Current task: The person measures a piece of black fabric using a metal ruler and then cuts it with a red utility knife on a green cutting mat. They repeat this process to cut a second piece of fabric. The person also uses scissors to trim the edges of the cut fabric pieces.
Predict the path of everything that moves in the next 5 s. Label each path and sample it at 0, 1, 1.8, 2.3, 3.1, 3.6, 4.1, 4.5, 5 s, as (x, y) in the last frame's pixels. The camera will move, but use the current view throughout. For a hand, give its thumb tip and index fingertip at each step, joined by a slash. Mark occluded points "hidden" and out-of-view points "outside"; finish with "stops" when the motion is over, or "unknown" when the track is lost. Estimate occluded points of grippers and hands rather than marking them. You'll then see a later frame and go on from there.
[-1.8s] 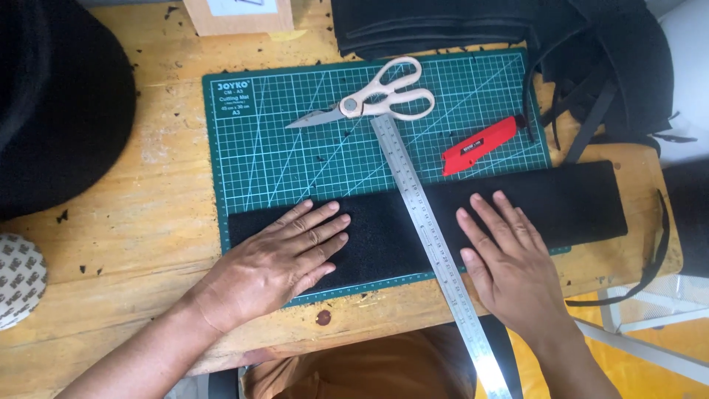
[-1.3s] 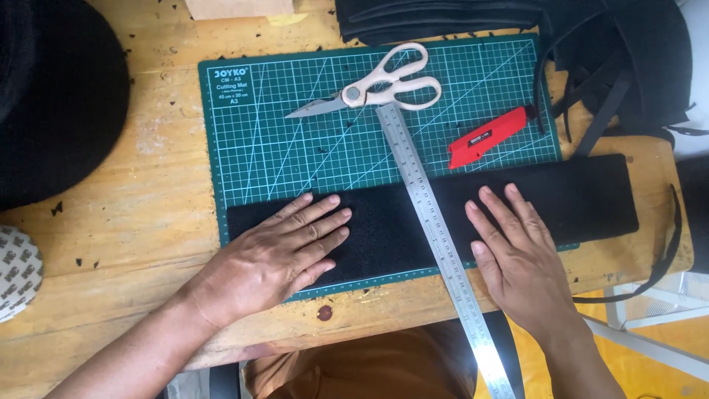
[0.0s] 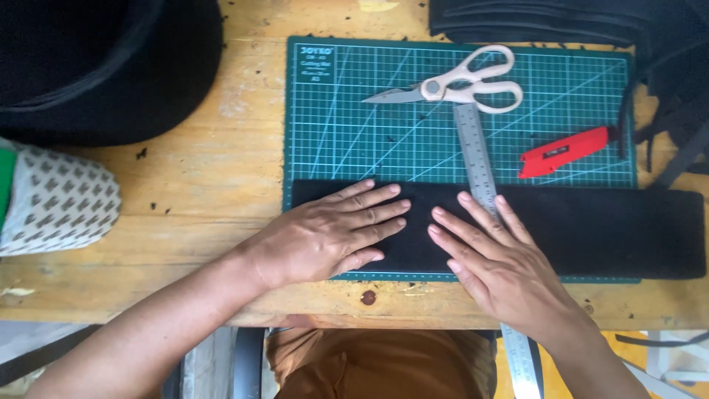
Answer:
metal ruler: (483, 194) (483, 194) (483, 194) (483, 194) (493, 215) (493, 253) (473, 264) stops
left hand: (381, 261)/(409, 223) (363, 250)/(384, 219) (438, 251)/(417, 218) (433, 253)/(461, 211) (437, 263)/(469, 215) stops
right hand: (452, 265)/(427, 228) (455, 264)/(427, 229) (451, 264)/(428, 227) (451, 263)/(431, 224) (476, 252)/(460, 234) (483, 332)/(523, 286) (473, 363)/(490, 308) (465, 352)/(487, 307) (457, 345)/(489, 306)

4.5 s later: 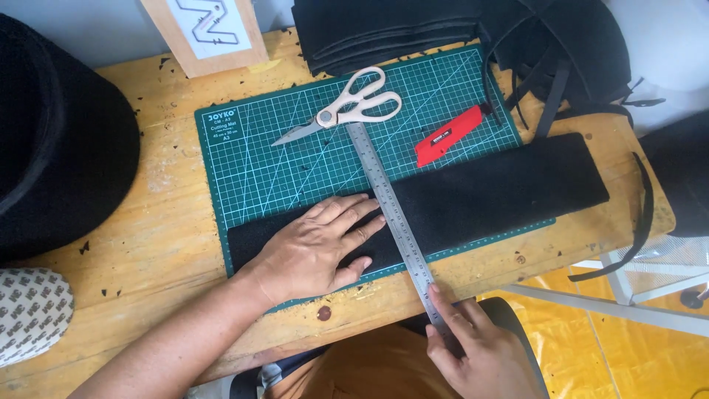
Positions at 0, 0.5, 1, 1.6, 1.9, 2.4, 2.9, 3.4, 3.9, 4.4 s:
left hand: (369, 262)/(385, 218) (369, 263)/(386, 216) (371, 262)/(386, 216) (370, 261)/(386, 217) (370, 262)/(397, 219) (380, 260)/(397, 219) (383, 260)/(390, 228) (382, 260)/(390, 229) (382, 260)/(390, 230) (399, 245)/(404, 200)
right hand: (432, 338)/(432, 288) (426, 334)/(436, 288) (422, 331)/(434, 284) (422, 332)/(434, 284) (424, 332)/(434, 282) (422, 335)/(432, 283) (416, 334)/(424, 284) stops

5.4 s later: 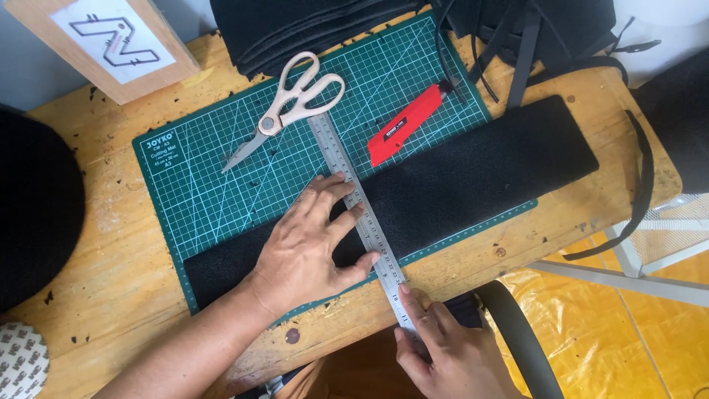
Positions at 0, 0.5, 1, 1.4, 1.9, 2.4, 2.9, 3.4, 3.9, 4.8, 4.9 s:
metal ruler: (377, 244) (375, 244) (374, 243) (375, 242) (376, 242) (375, 242) (377, 243) (377, 244) (375, 246) (386, 262) (383, 260)
red utility knife: (405, 124) (405, 124) (405, 124) (405, 124) (405, 124) (405, 124) (405, 124) (405, 124) (405, 124) (412, 95) (415, 96)
left hand: (377, 256)/(364, 204) (378, 258)/(362, 207) (378, 258)/(361, 206) (379, 257)/(360, 211) (378, 259)/(361, 207) (379, 258)/(361, 207) (383, 266)/(362, 205) (382, 269)/(361, 207) (386, 274)/(362, 207) (385, 274)/(360, 211) (380, 274)/(360, 213)
right hand: (400, 339)/(405, 286) (400, 339)/(405, 288) (399, 336)/(404, 288) (400, 335)/(405, 287) (398, 337)/(405, 286) (398, 339)/(405, 286) (398, 337)/(405, 288) (399, 336)/(400, 287) (402, 336)/(396, 299) (395, 115)/(417, 105) (406, 116)/(420, 113)

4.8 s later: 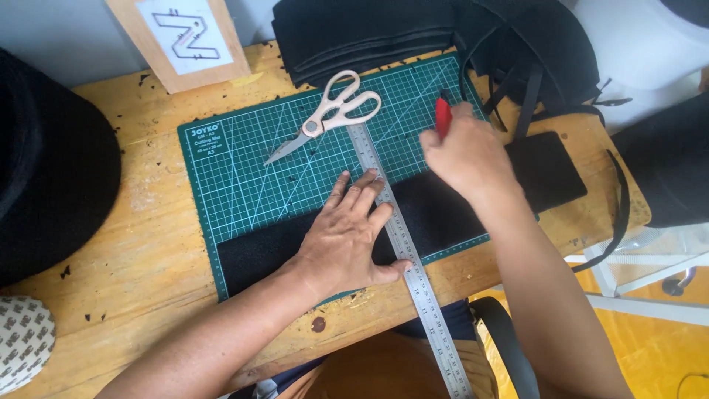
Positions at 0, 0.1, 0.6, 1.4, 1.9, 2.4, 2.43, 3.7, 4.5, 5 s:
metal ruler: (410, 260) (408, 259) (409, 256) (406, 255) (404, 253) stops
red utility knife: (443, 117) (450, 117) (432, 219) (411, 216) (407, 214) (403, 211) (404, 212) (403, 211) (409, 231) (419, 256)
left hand: (409, 271)/(388, 214) (405, 271)/(388, 215) (412, 271)/(388, 207) (410, 271)/(389, 202) (404, 273)/(390, 203) (403, 272)/(391, 200) (403, 273)/(392, 200) (408, 274)/(394, 202) (410, 269)/(390, 208) (410, 270)/(387, 210)
right hand: (431, 132)/(446, 127) (446, 131)/(451, 132) (431, 250)/(439, 201) (414, 249)/(416, 203) (410, 249)/(412, 204) (407, 250)/(408, 204) (406, 252)/(408, 205) (406, 270)/(410, 213) (416, 288)/(418, 237) (427, 319)/(429, 266)

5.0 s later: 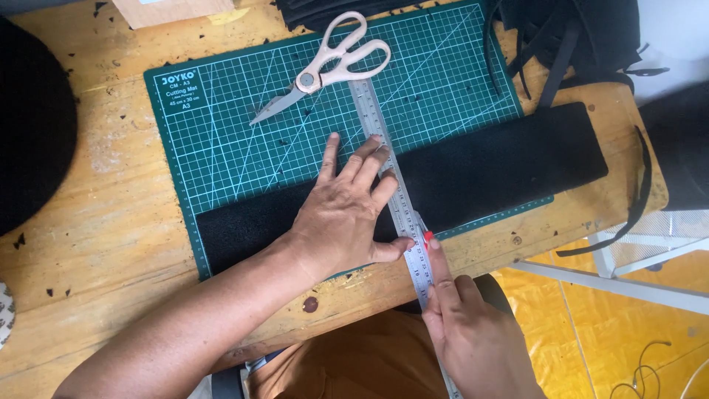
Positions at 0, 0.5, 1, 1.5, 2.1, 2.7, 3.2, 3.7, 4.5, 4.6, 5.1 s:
metal ruler: (407, 227) (407, 227) (410, 234) (403, 239) (393, 221) stops
red utility knife: (429, 241) (438, 267) (497, 266) (512, 132) (471, 71) (470, 97) stops
black fabric piece: (415, 186) (415, 186) (415, 186) (415, 186) (415, 186) (415, 186) (250, 295) (200, 247) (213, 249) (216, 247) (236, 254)
black fabric piece: hidden hidden (506, 176) (516, 168) (522, 153) stops
left hand: (412, 250)/(390, 184) (411, 250)/(389, 185) (413, 250)/(389, 181) (403, 249)/(382, 174) (334, 247)/(305, 173) (317, 221)/(305, 179) (254, 244)/(247, 211) (188, 139)/(162, 103) (193, 122)/(181, 104) (192, 121)/(174, 101) (177, 131)/(161, 147)
right hand: (426, 302)/(433, 248) (434, 329)/(444, 275) (493, 310)/(513, 245) (458, 182)/(523, 125) (471, 103)/(481, 61) (401, 134)/(400, 96) (327, 195)/(317, 172) (321, 202)/(302, 153) (321, 177)/(309, 151) (361, 126)/(366, 117) (495, 61)/(506, 66)

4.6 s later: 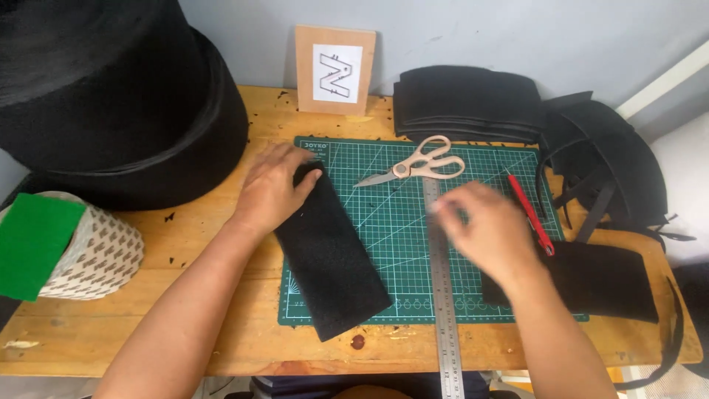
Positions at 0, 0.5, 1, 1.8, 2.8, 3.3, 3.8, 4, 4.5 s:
black fabric piece: (331, 253) (335, 265) (336, 264) (345, 265) (348, 263) stops
narrow black fabric strip: (596, 212) hidden hidden (555, 172) (555, 142) hidden hidden hidden hidden
left hand: (318, 173)/(310, 158) (306, 177)/(287, 184) (300, 166)/(289, 184) (303, 177)/(301, 183) (308, 184)/(297, 194) (312, 186)/(295, 198) (314, 188)/(300, 194) (315, 189)/(303, 187) (319, 201)/(303, 179)
right hand: (436, 209)/(439, 204) (544, 193)/(552, 199) (539, 191)/(552, 202) (544, 190)/(558, 198) (554, 187)/(563, 201) (552, 189)/(562, 198) (552, 188)/(561, 202) (551, 186)/(560, 202) (550, 188)/(562, 209)

